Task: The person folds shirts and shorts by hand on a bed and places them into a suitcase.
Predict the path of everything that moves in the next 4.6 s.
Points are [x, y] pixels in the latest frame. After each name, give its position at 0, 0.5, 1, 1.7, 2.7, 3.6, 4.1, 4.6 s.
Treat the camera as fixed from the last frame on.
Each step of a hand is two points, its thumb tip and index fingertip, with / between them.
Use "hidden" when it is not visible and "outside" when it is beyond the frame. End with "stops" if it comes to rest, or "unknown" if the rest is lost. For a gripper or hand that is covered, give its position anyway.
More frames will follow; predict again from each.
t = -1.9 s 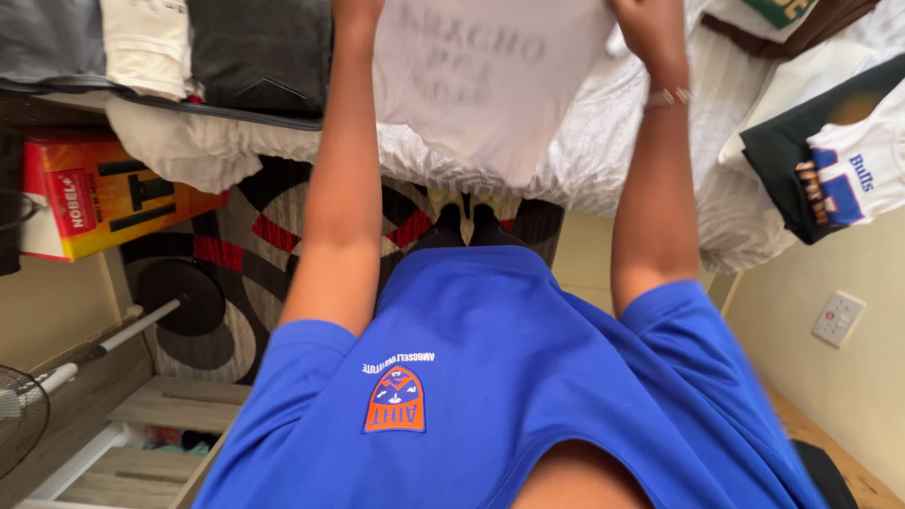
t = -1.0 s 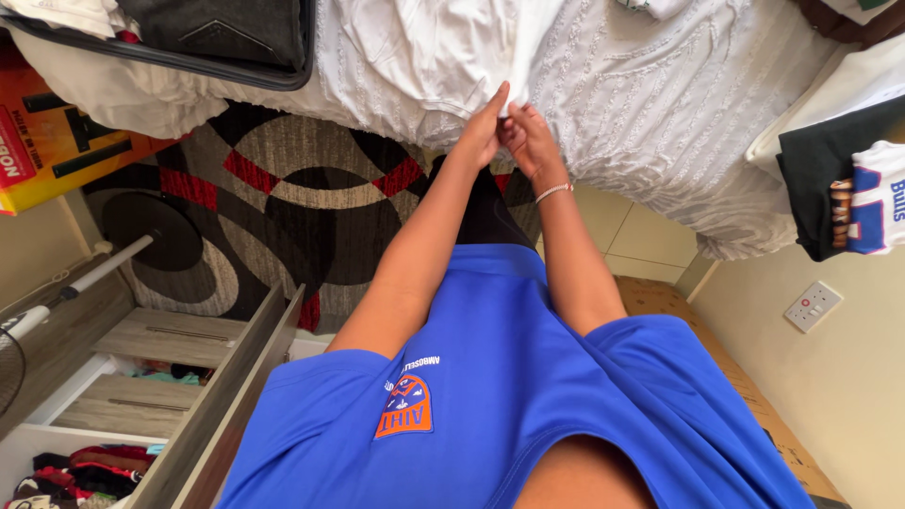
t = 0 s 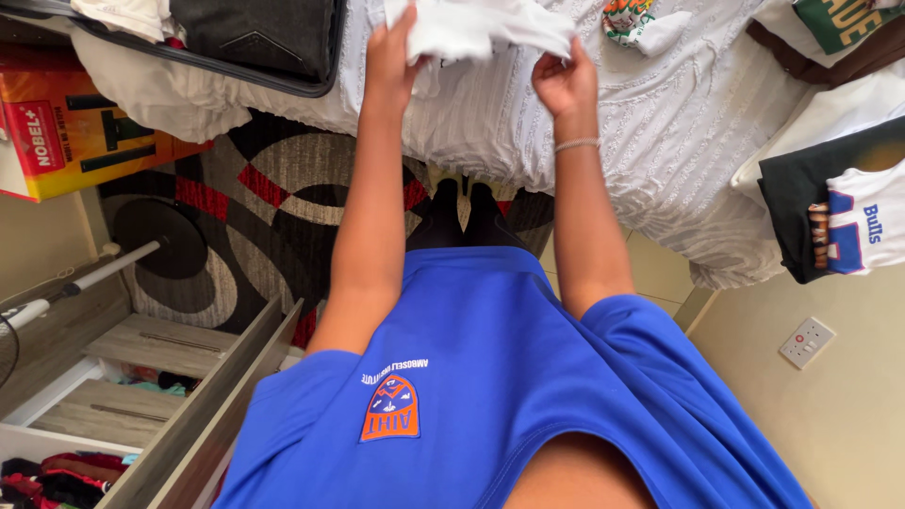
white T-shirt with black lettering: [481, 25] [552, 8] [505, 93] [514, 102] [526, 87] [496, 107] [515, 97] [505, 88]
right hand: [585, 26]/[570, 23] [674, 44]/[664, 25] [546, 143]/[544, 139] [556, 140]/[566, 136] unknown

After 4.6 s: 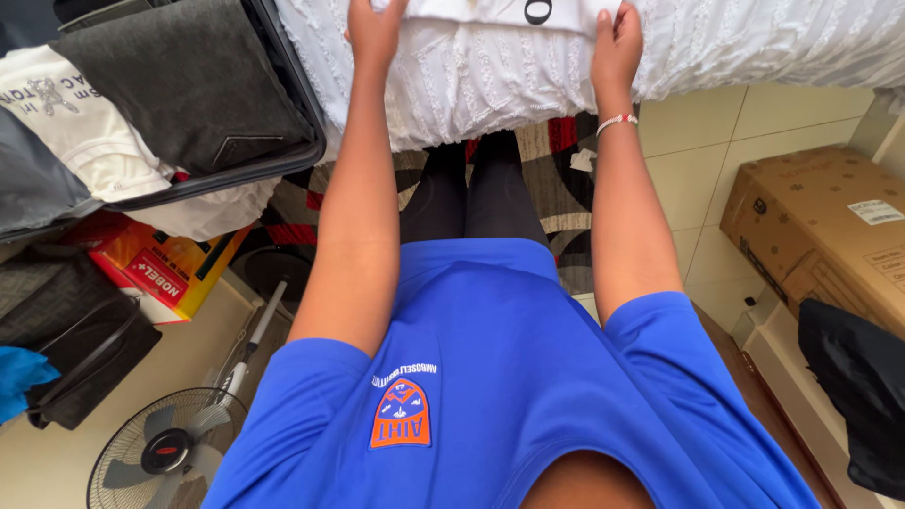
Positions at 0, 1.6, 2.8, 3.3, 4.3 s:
white T-shirt with black lettering: [498, 13] [500, 30] [486, 33] [493, 27] [483, 33]
right hand: [601, 7]/[608, 9] [482, 40]/[499, 30] [584, 12]/[583, 6] [577, 63]/[567, 57] [553, 79]/[546, 78]

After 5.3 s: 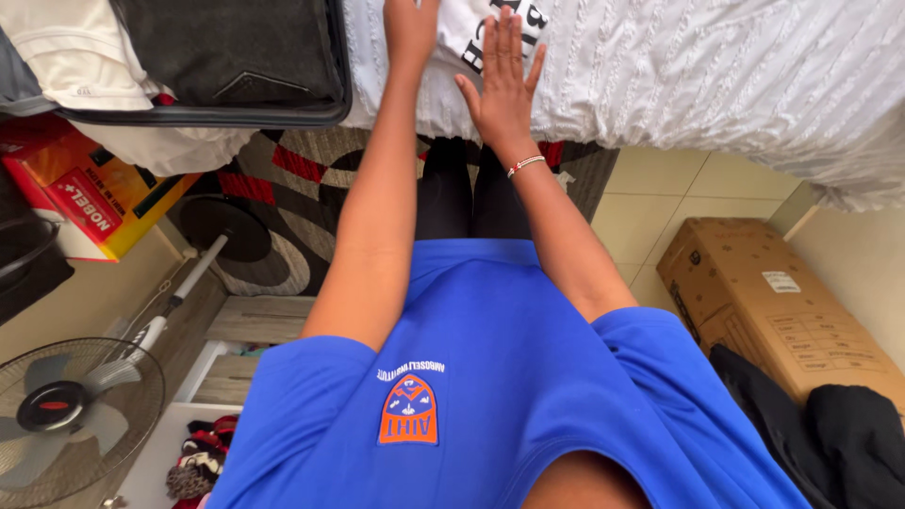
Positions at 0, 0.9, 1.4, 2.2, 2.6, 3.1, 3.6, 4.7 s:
white T-shirt with black lettering: [488, 31] [497, 50] [493, 39] outside outside [273, 34] [248, 14] outside
left hand: outside [501, 98]/[498, 73] [481, 53]/[461, 48] [378, 171]/[367, 121] [204, 214]/[232, 179] [120, 228]/[147, 208] [60, 163]/[88, 149] outside
right hand: [454, 75]/[493, 20] [546, 68]/[533, 66] [509, 85]/[507, 71] [393, 123]/[381, 104] [255, 209]/[238, 173] [153, 228]/[146, 206] [87, 169]/[87, 151] outside

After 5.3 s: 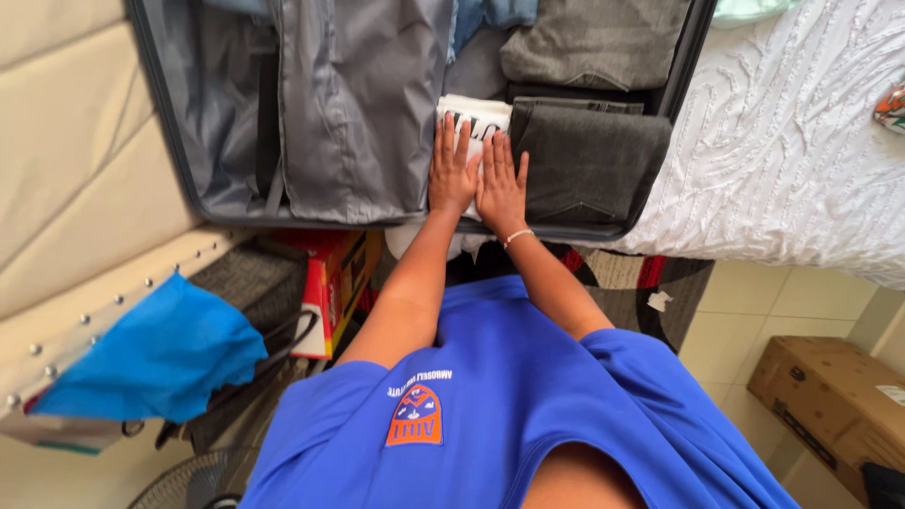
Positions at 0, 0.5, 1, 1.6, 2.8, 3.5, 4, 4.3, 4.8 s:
white T-shirt with black lettering: [474, 148] [458, 136] [493, 141] stops
left hand: [478, 155]/[466, 122] [485, 161]/[473, 126] [559, 206]/[533, 155] [861, 450]/[877, 360] outside outside outside unknown
right hand: [480, 174]/[490, 139] [483, 179]/[497, 142] [596, 206]/[589, 166] outside outside outside outside outside outside

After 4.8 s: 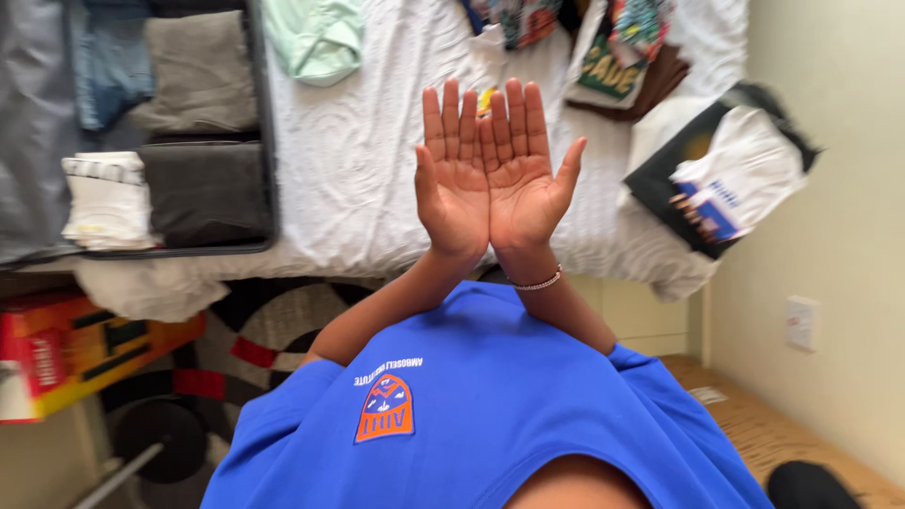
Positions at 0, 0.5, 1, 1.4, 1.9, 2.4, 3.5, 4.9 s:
tropical floral print garment: [639, 25] [639, 25] [639, 25] [639, 25] [639, 25] [677, 19] [515, 78] [515, 78]
green, black and cream lettered shirt: [608, 68] [608, 68] [608, 68] [608, 68] [608, 68] [608, 68] [667, 56] [683, 93]
white shirt with blue trim and lettering: hidden hidden hidden hidden hidden hidden [631, 34] [649, 66]
left hand: [418, 151]/[433, 91] [485, 119]/[481, 66] [518, 102]/[518, 64] [603, 66]/[602, 51] [646, 46]/[618, 49] [631, 31]/[619, 43] [645, 60]/[640, 55] [629, 90]/[622, 86]
right hand: [586, 139]/[531, 87] [638, 85]/[573, 47] [648, 103]/[598, 67] [694, 87]/[656, 60] [694, 67]/[661, 60] [677, 64]/[646, 65] [717, 54]/[677, 48] [663, 86]/[641, 81]

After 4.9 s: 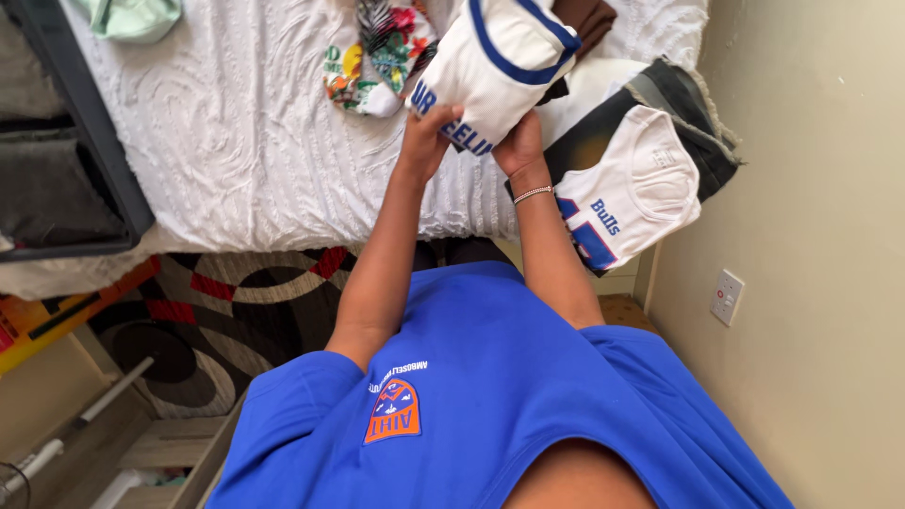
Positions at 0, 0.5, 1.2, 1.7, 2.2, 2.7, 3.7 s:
green, black and cream lettered shirt: [554, 89] [353, 133] [261, 173] [252, 112] stops
white shirt with blue trim and lettering: [488, 71] [276, 171] [190, 199] [170, 175] [123, 187] [33, 249] outside
left hand: [456, 111]/[450, 101] [233, 188]/[246, 166] [149, 192]/[175, 188] [169, 189]/[184, 193] [56, 226]/[62, 200] outside outside
right hand: [515, 92]/[491, 80] [311, 170]/[299, 169] [208, 211]/[211, 198] [191, 180]/[219, 162] [171, 149]/[173, 148] [62, 239]/[16, 180] [80, 195]/[64, 179]

